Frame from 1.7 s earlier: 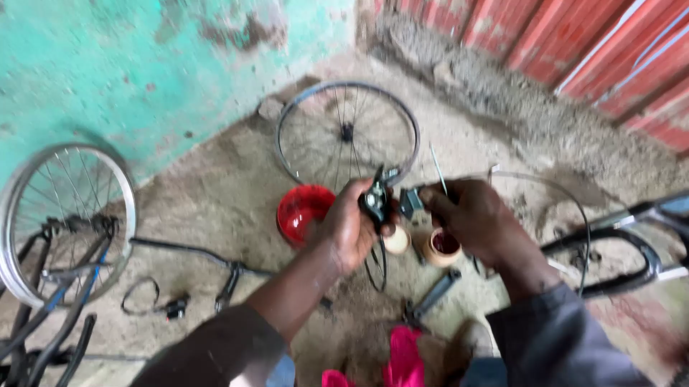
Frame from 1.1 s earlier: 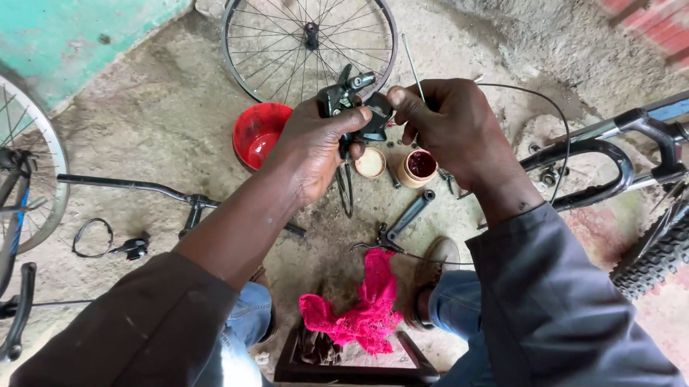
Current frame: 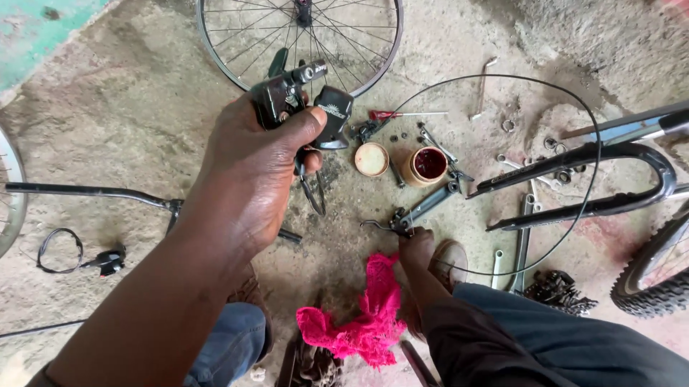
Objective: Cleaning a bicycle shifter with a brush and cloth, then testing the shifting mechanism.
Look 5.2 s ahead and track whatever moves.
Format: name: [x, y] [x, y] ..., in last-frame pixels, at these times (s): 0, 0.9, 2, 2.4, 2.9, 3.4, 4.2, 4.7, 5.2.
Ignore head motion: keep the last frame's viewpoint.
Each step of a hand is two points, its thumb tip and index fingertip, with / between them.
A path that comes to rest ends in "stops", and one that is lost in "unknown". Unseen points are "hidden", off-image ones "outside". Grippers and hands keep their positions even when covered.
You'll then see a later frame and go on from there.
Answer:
black bicycle shifter: [282, 99] [284, 106] [319, 105] [345, 116] [340, 113] [341, 106] [342, 122] [319, 110] [270, 89]
small black shifter cover: [333, 115] [332, 125] [354, 127] [372, 152] [408, 149] [386, 163] [372, 175] stops
black-handled screwdriver: hidden [391, 236] [388, 207] [438, 134] [399, 207] [385, 198] [377, 193] [370, 205] [361, 220]
left hand: [320, 119]/[313, 110] [322, 122]/[324, 105] [345, 127]/[335, 110] [368, 138]/[353, 128] [366, 117]/[356, 125] [362, 112]/[355, 123] [308, 61]/[369, 117] [298, 69]/[319, 113] [236, 60]/[273, 116]
right hand: [403, 238]/[410, 235] [384, 241]/[388, 244] [375, 203]/[369, 207] [386, 136]/[381, 116] [401, 168]/[379, 140] [401, 160]/[394, 166] [372, 195]/[368, 203] [368, 201]/[364, 202] [296, 162]/[297, 158]

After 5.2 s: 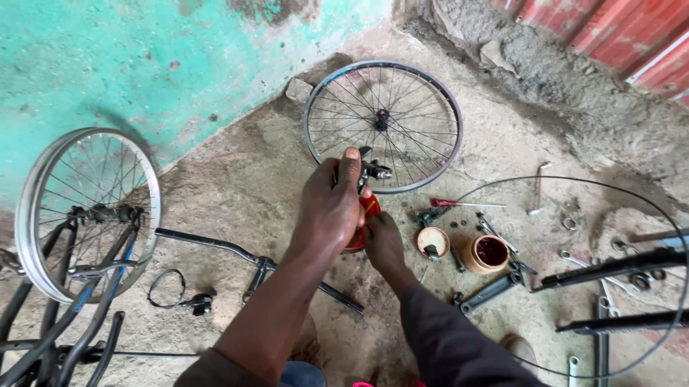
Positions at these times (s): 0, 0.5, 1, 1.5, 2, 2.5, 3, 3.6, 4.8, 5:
black bicycle shifter: [366, 173] [369, 167] [351, 193] [311, 156] [390, 180] [384, 174] [392, 180] [410, 200] [394, 193] [383, 187]
yellow toothbrush: [364, 232] [380, 213] [398, 192] [417, 170] [419, 191] [412, 204] [418, 189] [464, 169] [464, 168] [474, 154]
left hand: [350, 155]/[364, 190] [346, 151]/[364, 184] [324, 163]/[360, 191] [279, 135]/[319, 150] [362, 152]/[397, 171] [354, 153]/[396, 168] [361, 156]/[395, 171] [395, 160]/[420, 196] [348, 155]/[400, 166] [345, 140]/[394, 160]
right hand: [363, 229]/[365, 226] [340, 225]/[344, 215] [341, 227]/[346, 211] [429, 185]/[429, 177] [446, 211]/[439, 200] [439, 222]/[433, 216] [448, 207]/[436, 209] [461, 207]/[458, 191] [459, 206]/[455, 215] [505, 189]/[496, 178]

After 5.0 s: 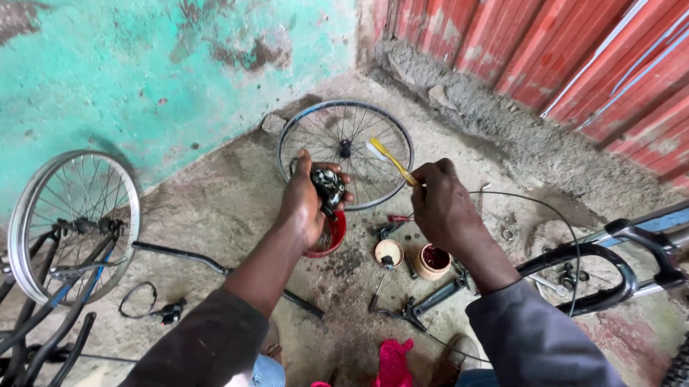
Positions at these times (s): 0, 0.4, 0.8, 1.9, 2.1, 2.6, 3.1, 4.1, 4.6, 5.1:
black bicycle shifter: [328, 189] [302, 175] [296, 175] [325, 173] [325, 173] [332, 181] [340, 181] [336, 183] [297, 177] [328, 201]
yellow toothbrush: [395, 163] [383, 230] [361, 247] hidden hidden hidden hidden hidden [351, 247] [363, 185]
red plastic bowl: [323, 229] [323, 229] [323, 229] [372, 280] [369, 301] [358, 245] [352, 262] [363, 268] [327, 271] [327, 271]
left hand: [298, 153]/[336, 168] [271, 142]/[301, 153] [261, 143]/[295, 153] [292, 137]/[324, 151] [289, 139]/[324, 152] [298, 147]/[330, 160] [306, 144]/[338, 160] [300, 145]/[334, 162] [259, 143]/[296, 157] [290, 156]/[332, 184]
right hand: [418, 187]/[414, 181] [375, 246]/[383, 247] [346, 255]/[348, 270] [372, 289]/[375, 283] [382, 290]/[377, 284] [355, 274]/[359, 271] [339, 298]/[340, 292] [359, 289]/[361, 285] [376, 249]/[371, 247] [401, 200]/[387, 189]

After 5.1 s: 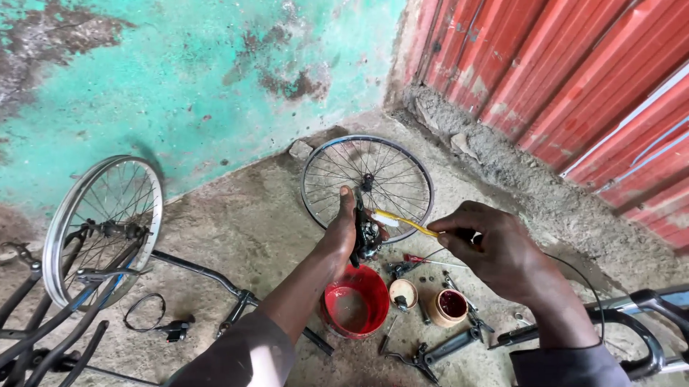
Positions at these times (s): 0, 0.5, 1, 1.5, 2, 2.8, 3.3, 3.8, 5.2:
black bicycle shifter: [367, 233] [374, 241] [377, 239] [374, 238] [377, 241] [370, 240] [375, 237] [372, 237] [383, 232]
yellow toothbrush: [410, 224] [418, 236] [417, 237] [420, 236] [419, 238] [401, 239] [419, 231] [423, 234] [426, 222]
left hand: [338, 186]/[371, 217] [350, 189]/[384, 224] [347, 187]/[394, 233] [344, 187]/[394, 228] [351, 190]/[398, 232] [334, 192]/[382, 226] [355, 196]/[392, 221] [345, 192]/[378, 224] [375, 230]/[382, 224]
right hand: [446, 243]/[433, 231] [441, 249]/[432, 241] [446, 249]/[435, 239] [449, 249]/[438, 234] [447, 250]/[436, 240] [422, 250]/[419, 246] [445, 248]/[435, 240] [447, 248]/[440, 240] [448, 238]/[442, 227]

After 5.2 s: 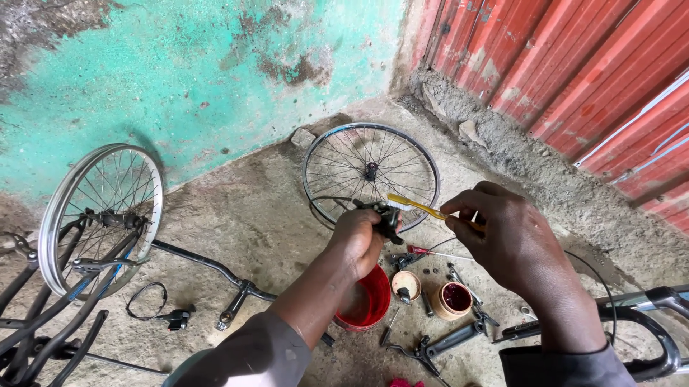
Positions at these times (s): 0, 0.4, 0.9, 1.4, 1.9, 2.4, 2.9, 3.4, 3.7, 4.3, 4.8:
black bicycle shifter: [384, 220] [388, 219] [375, 214] [372, 246] [386, 234] [387, 227] [383, 224] [383, 226] [380, 225] [378, 219] [377, 219]
yellow toothbrush: [430, 211] [440, 209] [439, 216] [440, 222] [440, 215] [425, 223] [424, 221] [417, 227] [426, 228] [429, 234] [443, 220]
left hand: [376, 218]/[384, 212] [388, 221]/[397, 207] [377, 222]/[385, 205] [377, 231]/[375, 248] [383, 221]/[398, 216] [371, 188]/[399, 210] [350, 180]/[395, 205] [350, 180]/[394, 206] [349, 182]/[394, 209] [346, 180]/[393, 207] [344, 179]/[392, 207]
right hand: [453, 228]/[447, 216] [461, 225]/[458, 216] [461, 230]/[458, 221] [465, 231]/[457, 222] [463, 227]/[457, 215] [448, 234]/[442, 224] [448, 235]/[440, 224] [438, 234]/[433, 229] [452, 244]/[444, 231] [453, 241]/[445, 235] [466, 233]/[460, 219]

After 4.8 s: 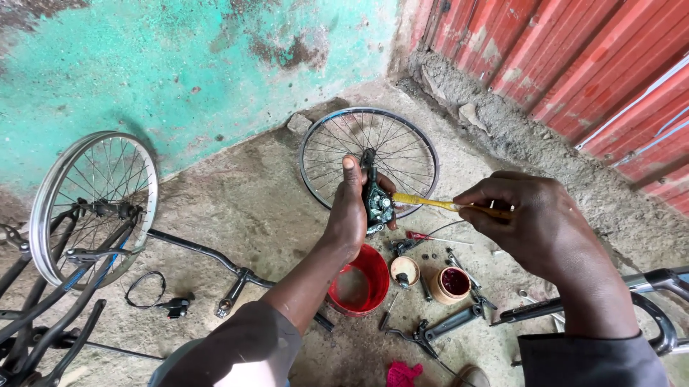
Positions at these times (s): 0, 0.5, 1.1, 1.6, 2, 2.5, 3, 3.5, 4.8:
black bicycle shifter: [376, 204] [367, 200] [384, 191] [389, 195] [375, 197] [373, 191] [392, 197] [386, 196] [390, 202]
yellow toothbrush: [445, 205] [403, 212] [402, 181] [407, 174] [403, 180] [415, 175] [406, 168] stops
left hand: [342, 163]/[391, 193] [323, 157]/[376, 184] [366, 170]/[376, 164] [367, 170]/[386, 171] [347, 168]/[375, 173] [341, 160]/[362, 150] [357, 157]/[377, 149] stops
right hand: [468, 219]/[462, 204] [425, 224]/[416, 216] [370, 234]/[412, 183] [386, 237]/[408, 181] [386, 225]/[418, 178] [372, 245]/[398, 187] [382, 227]/[399, 202] [377, 235]/[402, 199] [367, 243]/[404, 194]

